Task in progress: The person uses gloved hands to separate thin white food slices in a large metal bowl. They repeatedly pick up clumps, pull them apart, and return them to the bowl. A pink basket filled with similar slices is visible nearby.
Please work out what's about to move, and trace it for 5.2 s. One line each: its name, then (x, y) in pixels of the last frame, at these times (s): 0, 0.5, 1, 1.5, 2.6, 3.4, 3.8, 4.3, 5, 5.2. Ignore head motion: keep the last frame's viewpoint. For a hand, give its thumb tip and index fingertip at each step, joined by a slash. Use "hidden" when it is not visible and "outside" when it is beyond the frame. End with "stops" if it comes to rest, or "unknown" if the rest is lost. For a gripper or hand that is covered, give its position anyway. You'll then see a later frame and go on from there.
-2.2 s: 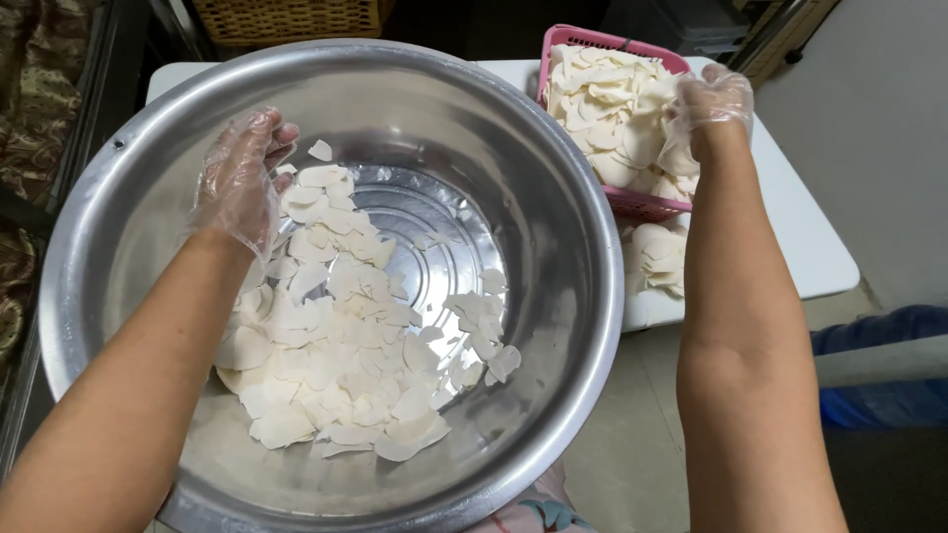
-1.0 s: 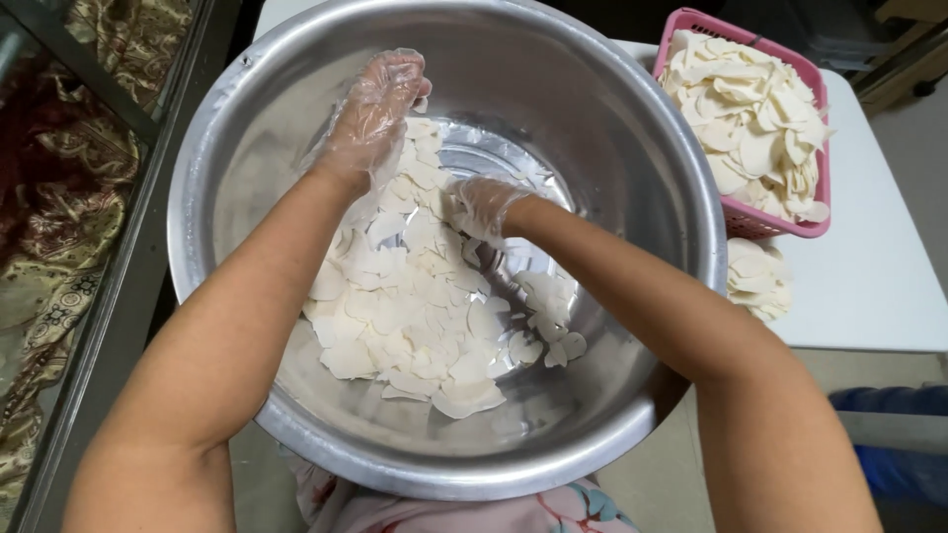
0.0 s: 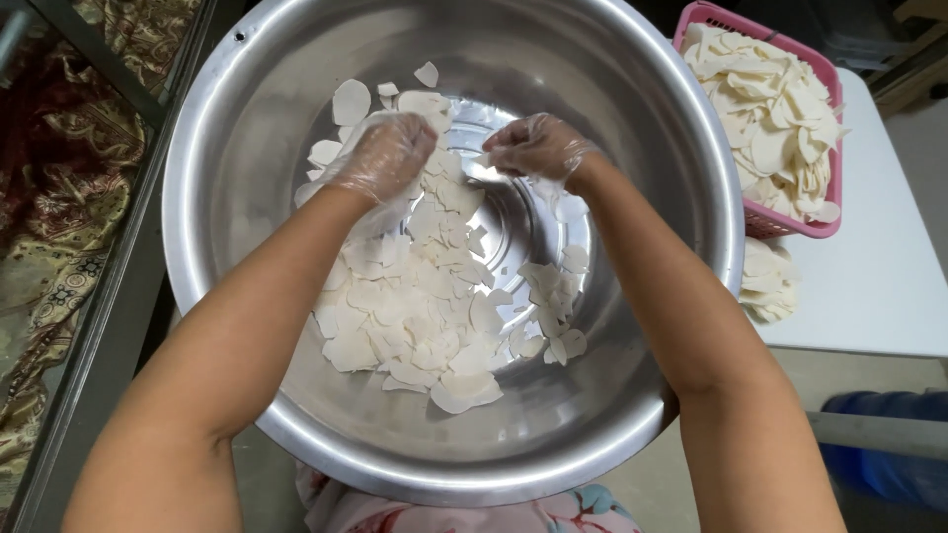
handful of thin white slices: hidden hidden hidden hidden (472, 145) (485, 146) (478, 173) (456, 152) (488, 125) (503, 111)
left hand: (430, 141)/(438, 140) (428, 218)/(429, 199) (415, 216)/(416, 197) (411, 209)/(421, 193) (382, 207)/(382, 199) (388, 215)/(391, 208) (387, 208)/(388, 200) (439, 142)/(447, 134) (377, 174)/(392, 182) (367, 166)/(363, 176)
right hand: (492, 158)/(485, 146) (493, 157)/(484, 149) (479, 193)/(467, 183) (477, 194)/(468, 188) (478, 136)/(478, 129) (483, 146)/(484, 119) (488, 174)/(470, 141) (468, 122)/(452, 143) (487, 124)/(503, 119) (509, 110)/(522, 104)

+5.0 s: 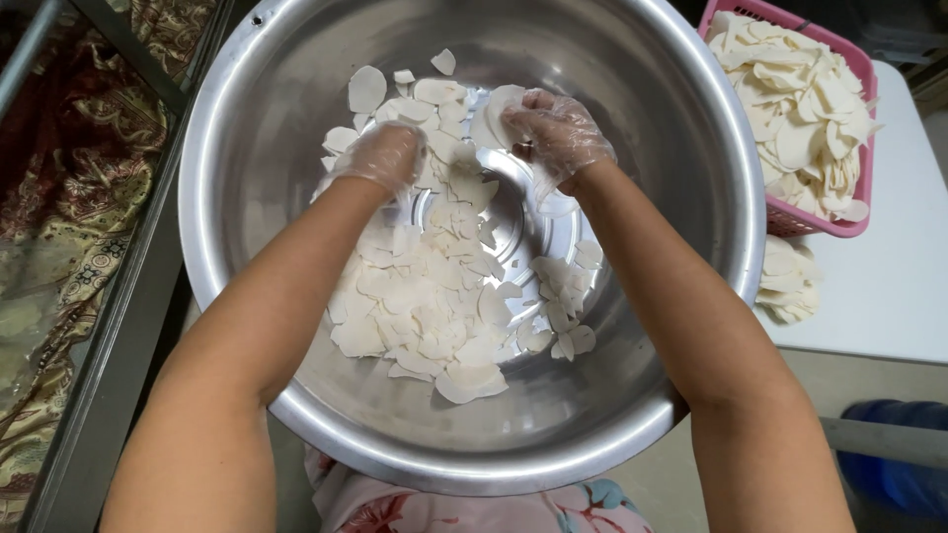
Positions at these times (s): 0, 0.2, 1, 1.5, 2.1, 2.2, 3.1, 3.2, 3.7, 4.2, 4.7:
handful of thin white slices: (504, 116) (519, 102) (566, 68) (548, 79) (530, 101) (532, 109) (499, 121) (499, 121) (490, 133) (471, 141) (464, 152)
left hand: (392, 164)/(407, 173) (381, 156)/(377, 166) (387, 173)/(386, 172) (437, 194)/(420, 155) (412, 171)/(436, 168) (408, 153)/(433, 148) (478, 138)/(497, 80) (482, 146)/(497, 82) (503, 165)/(494, 78) (457, 104)/(465, 95) (453, 122)/(458, 111)
right hand: (504, 115)/(520, 110) (525, 101)/(540, 95) (576, 67)/(578, 41) (560, 77)/(559, 54) (542, 103)/(537, 71) (541, 115)/(527, 85) (528, 83)/(474, 97) (531, 81)/(474, 94) (510, 93)/(480, 109) (491, 106)/(464, 119) (489, 109)/(459, 120)

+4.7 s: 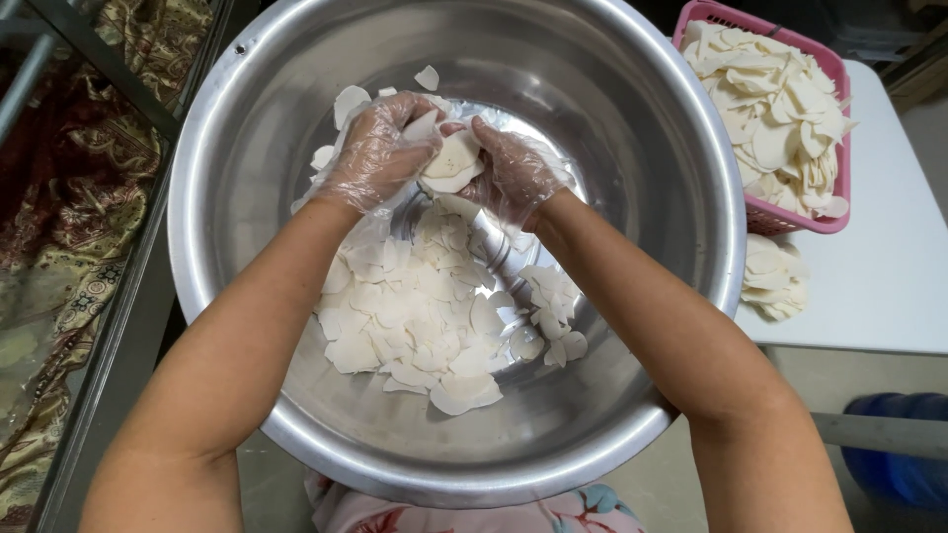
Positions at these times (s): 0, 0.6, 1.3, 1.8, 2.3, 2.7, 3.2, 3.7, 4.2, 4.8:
handful of thin white slices: (450, 161) (462, 151) (457, 152) (467, 128) (498, 97) (510, 92) (525, 121) (526, 122) (524, 114) (526, 103)
single thin white slice: (422, 127) (426, 130) (430, 133) (157, 19) hidden hidden hidden hidden hidden hidden
left hand: (437, 133)/(443, 122) (441, 158)/(445, 149) (409, 119)/(428, 120) (120, 43)/(112, 18) (206, 175)/(215, 172) (118, 84)/(110, 64) (513, 138)/(501, 111) (486, 132)/(499, 122) (232, 8)/(240, 19) (170, 183)/(178, 170)
right hand: (473, 119)/(444, 131) (478, 138)/(457, 120) (476, 132)/(451, 125) (484, 128)/(466, 107) (515, 104)/(511, 66) (533, 52)/(506, 68) (527, 66)/(482, 72) (534, 71)/(473, 64) (525, 84)/(509, 81) (550, 78)/(507, 60)

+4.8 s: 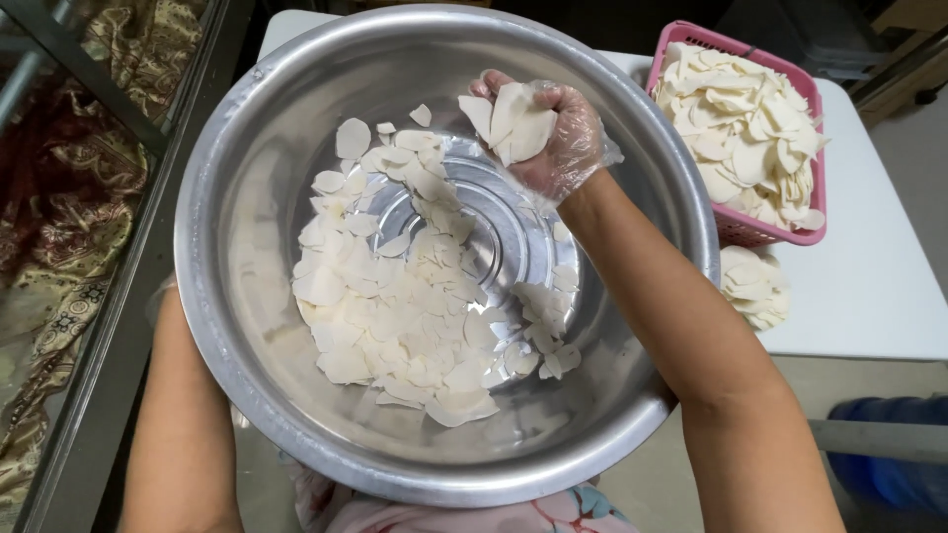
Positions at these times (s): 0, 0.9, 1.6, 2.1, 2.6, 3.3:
handful of thin white slices: (514, 123) (503, 130) (495, 132) (627, 61) hidden hidden
left hand: (160, 201)/(169, 188) (468, 166)/(490, 167) (176, 216)/(184, 202) (166, 172)/(154, 166) (247, 156)/(255, 144) (413, 298)/(426, 241)
right hand: (536, 99)/(495, 82) (519, 106)/(474, 78) (513, 109)/(457, 72) (655, 27)/(647, 22) (786, 143)/(804, 81) (464, 279)/(502, 287)

